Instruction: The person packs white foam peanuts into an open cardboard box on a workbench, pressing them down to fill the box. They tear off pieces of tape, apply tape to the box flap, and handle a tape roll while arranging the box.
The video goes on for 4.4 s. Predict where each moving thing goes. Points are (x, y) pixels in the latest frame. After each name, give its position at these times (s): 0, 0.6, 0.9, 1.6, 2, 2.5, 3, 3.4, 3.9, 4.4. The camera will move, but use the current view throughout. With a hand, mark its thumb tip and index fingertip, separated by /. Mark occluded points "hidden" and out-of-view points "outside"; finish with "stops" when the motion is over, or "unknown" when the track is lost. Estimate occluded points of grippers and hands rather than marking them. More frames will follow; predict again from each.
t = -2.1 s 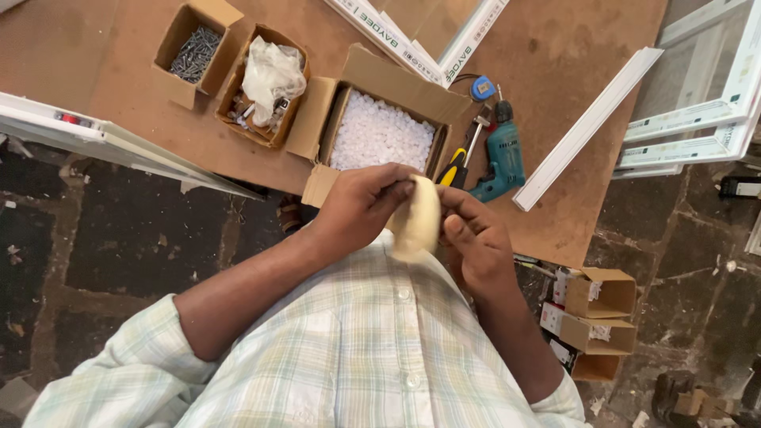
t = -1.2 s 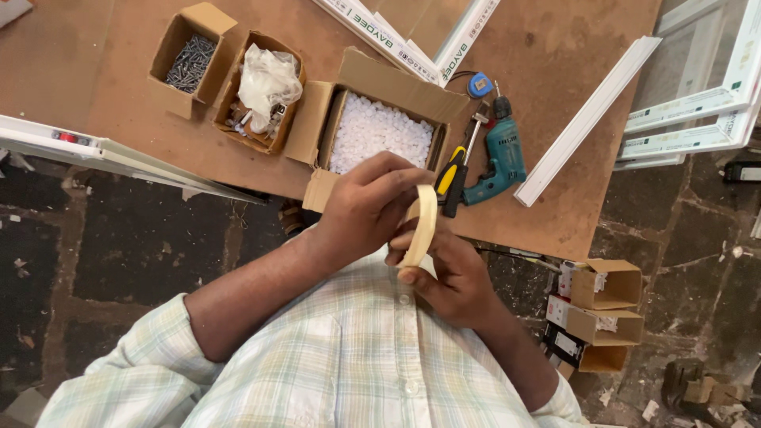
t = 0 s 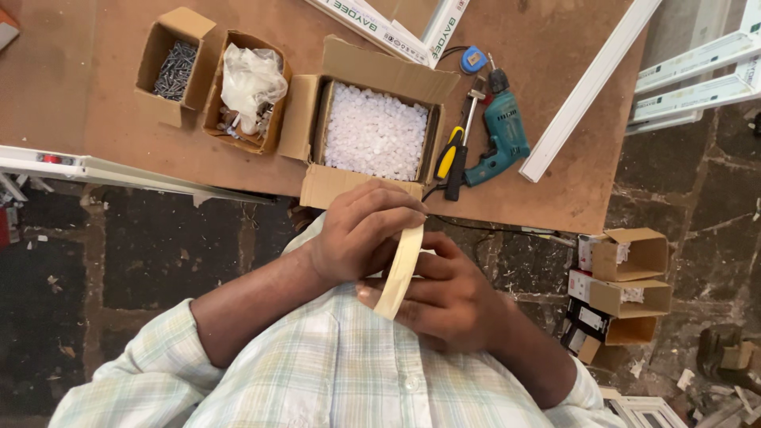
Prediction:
roll of cream masking tape: (401, 270) (429, 227) (427, 230) (425, 230) (438, 245) (423, 248) (440, 230) (447, 220) (457, 227) (436, 229)
left hand: (416, 234)/(412, 216) (423, 226)/(428, 199) (428, 231)/(426, 210) (421, 217)/(442, 183) (431, 231)/(444, 212) (427, 246)/(429, 256) (424, 218)/(440, 194) (430, 222)/(430, 234) (432, 242)/(441, 246) (437, 209)/(431, 187)
right hand: (381, 307)/(363, 293) (428, 248)/(416, 219) (430, 248)/(412, 215) (449, 273)/(410, 201) (435, 274)/(417, 238) (424, 287)/(413, 222) (472, 273)/(422, 201) (473, 265)/(427, 187) (451, 256)/(440, 186) (443, 280)/(430, 210)

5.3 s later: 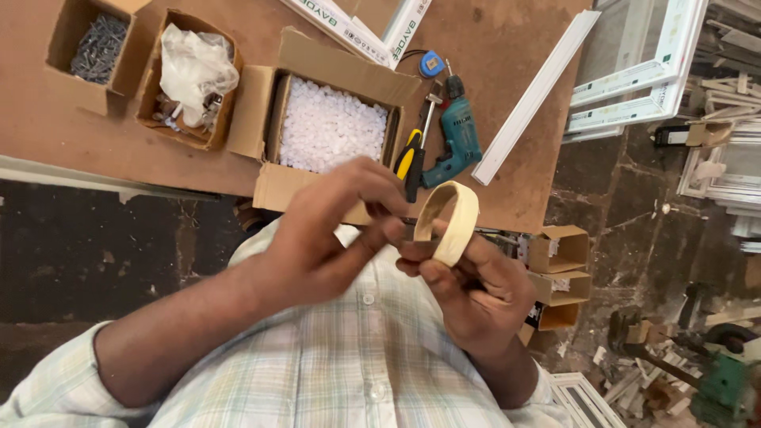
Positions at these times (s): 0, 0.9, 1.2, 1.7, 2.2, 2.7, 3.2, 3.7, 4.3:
roll of cream masking tape: (447, 224) (442, 224) (433, 224) (434, 218) (415, 211) (396, 205) (393, 209) (429, 193) (452, 163)
left hand: (396, 225)/(399, 207) (402, 254)/(404, 238) (386, 252)/(395, 246) (395, 257)/(398, 234) (383, 232)/(384, 213) (373, 228)/(370, 215) (377, 193)/(373, 194) (403, 187)/(400, 184) (383, 152)/(367, 130)
right hand: (434, 267)/(440, 225) (407, 253)/(419, 235) (398, 256)/(409, 241) (401, 250)/(414, 240) (397, 241)/(399, 218) (375, 232)/(380, 211) (396, 218)/(401, 222) (427, 196)/(427, 174) (449, 164)/(460, 151)

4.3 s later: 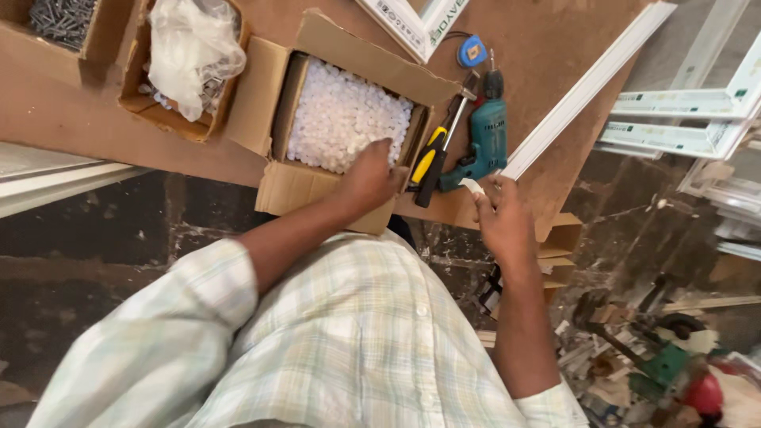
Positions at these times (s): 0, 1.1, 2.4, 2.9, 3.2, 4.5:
roll of cream masking tape: (480, 195) (452, 130) (432, 119) (441, 133) (449, 145) (456, 143)
open cardboard box of white foam peanuts: (347, 118) (343, 120) (341, 121) (342, 121) (346, 116) (366, 116)
left hand: (405, 167)/(390, 137) (417, 157)/(423, 127) (413, 153)/(416, 136) (419, 152)/(421, 119) (417, 152)/(423, 112) (437, 150)/(454, 114)
right hand: (477, 197)/(491, 182) (445, 126)/(452, 121) (425, 117)/(438, 115) (440, 121)/(435, 129) (446, 134)/(454, 138) (461, 140)/(464, 145)

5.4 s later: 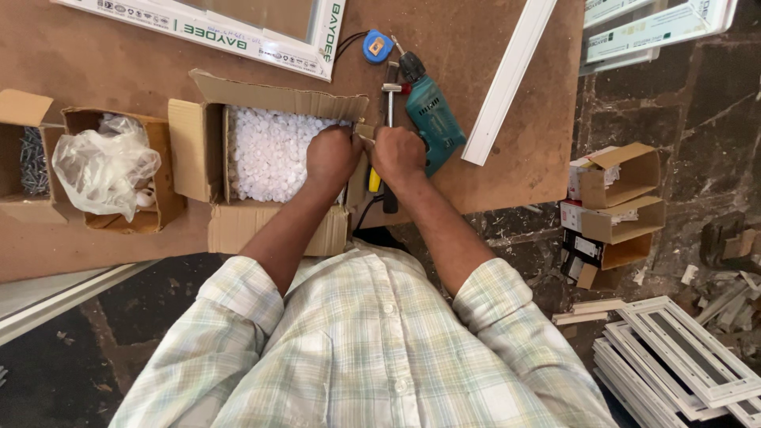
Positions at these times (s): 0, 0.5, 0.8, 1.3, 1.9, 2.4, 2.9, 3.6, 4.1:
roll of cream masking tape: (373, 144) (373, 146) (372, 149) (384, 139) (436, 139) (433, 189) (395, 181) (399, 191) (361, 196)
short strip of masking tape: (360, 136) (360, 139) (359, 140) hidden hidden hidden (355, 140) (334, 124) (334, 124)
left hand: (362, 128)/(352, 137) (363, 127)/(349, 128) (366, 132)/(348, 121) (369, 128)/(350, 127) (372, 138)/(345, 125) (369, 132)/(346, 125) (365, 135)/(349, 137) (355, 155)/(345, 149) (341, 197)/(329, 194)
right hand: (365, 142)/(382, 144) (368, 145)/(381, 147) (369, 157)/(379, 160) (358, 152)/(365, 144) (412, 141)/(417, 147) (414, 194)/(419, 201) (376, 197)/(379, 190) (373, 198)/(385, 188) (337, 201)/(339, 194)

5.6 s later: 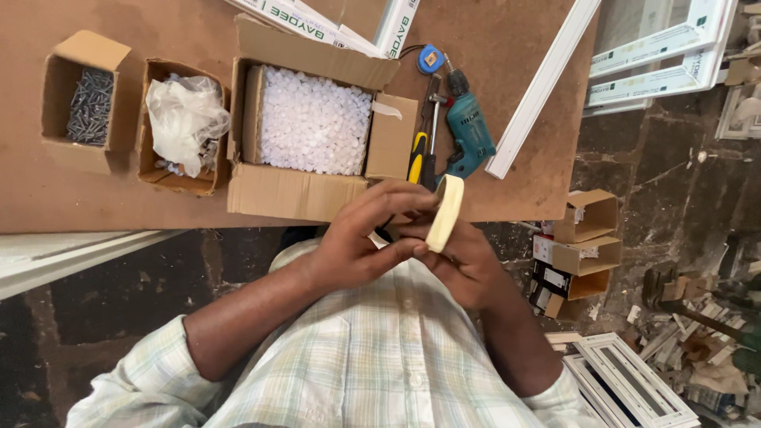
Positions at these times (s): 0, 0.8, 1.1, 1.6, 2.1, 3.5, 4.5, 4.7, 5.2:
roll of cream masking tape: (444, 213) (435, 245) (439, 233) (455, 235) (445, 240) (435, 237) (433, 236) stops
left hand: (422, 247)/(430, 202) (404, 245)/(415, 210) (402, 252)/(410, 224) (412, 264)/(418, 239) (396, 258)/(406, 248) (391, 254)/(397, 243) (390, 252)/(399, 239) (394, 254)/(394, 246) (391, 251)/(397, 238)
right hand: (417, 251)/(401, 230) (442, 277)/(416, 212) (434, 266)/(415, 212) (416, 270)/(404, 238) (414, 273)/(403, 237) (403, 271)/(389, 250) stops

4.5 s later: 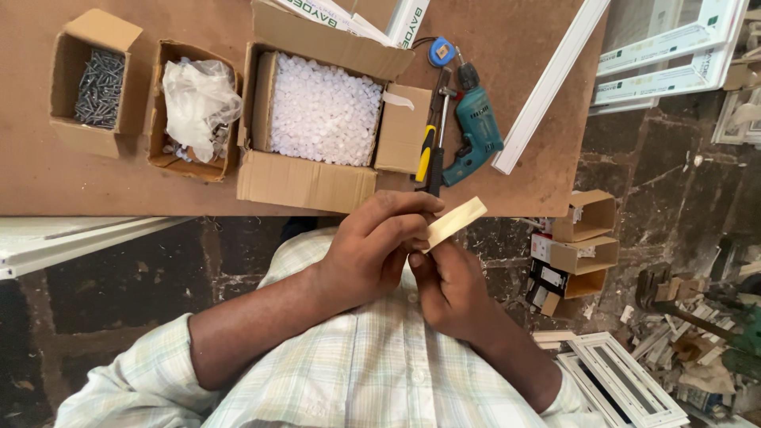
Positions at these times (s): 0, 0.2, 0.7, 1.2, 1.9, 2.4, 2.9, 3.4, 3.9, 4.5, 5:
roll of cream masking tape: (454, 222) (453, 221) (451, 219) (443, 215) (423, 208) (427, 205) (400, 211) (399, 205) (410, 211) (454, 173) (423, 160)
left hand: (412, 237)/(425, 222) (415, 239)/(419, 229) (412, 236)/(422, 221) (406, 236)/(419, 222) (404, 228)/(404, 216) (397, 217)/(400, 206) (376, 190)/(373, 186) (374, 184)/(372, 185) (383, 195)/(378, 190) (377, 174)/(372, 142) (382, 169)/(380, 152)
right hand: (420, 256)/(411, 239) (421, 254)/(412, 240) (421, 256)/(412, 241) (417, 249)/(409, 238) (412, 227)/(410, 232) (405, 224)/(401, 229) (397, 215)/(404, 215) (397, 215)/(403, 205) (406, 208)/(415, 211) (452, 175)/(452, 186) (424, 158)/(422, 166)

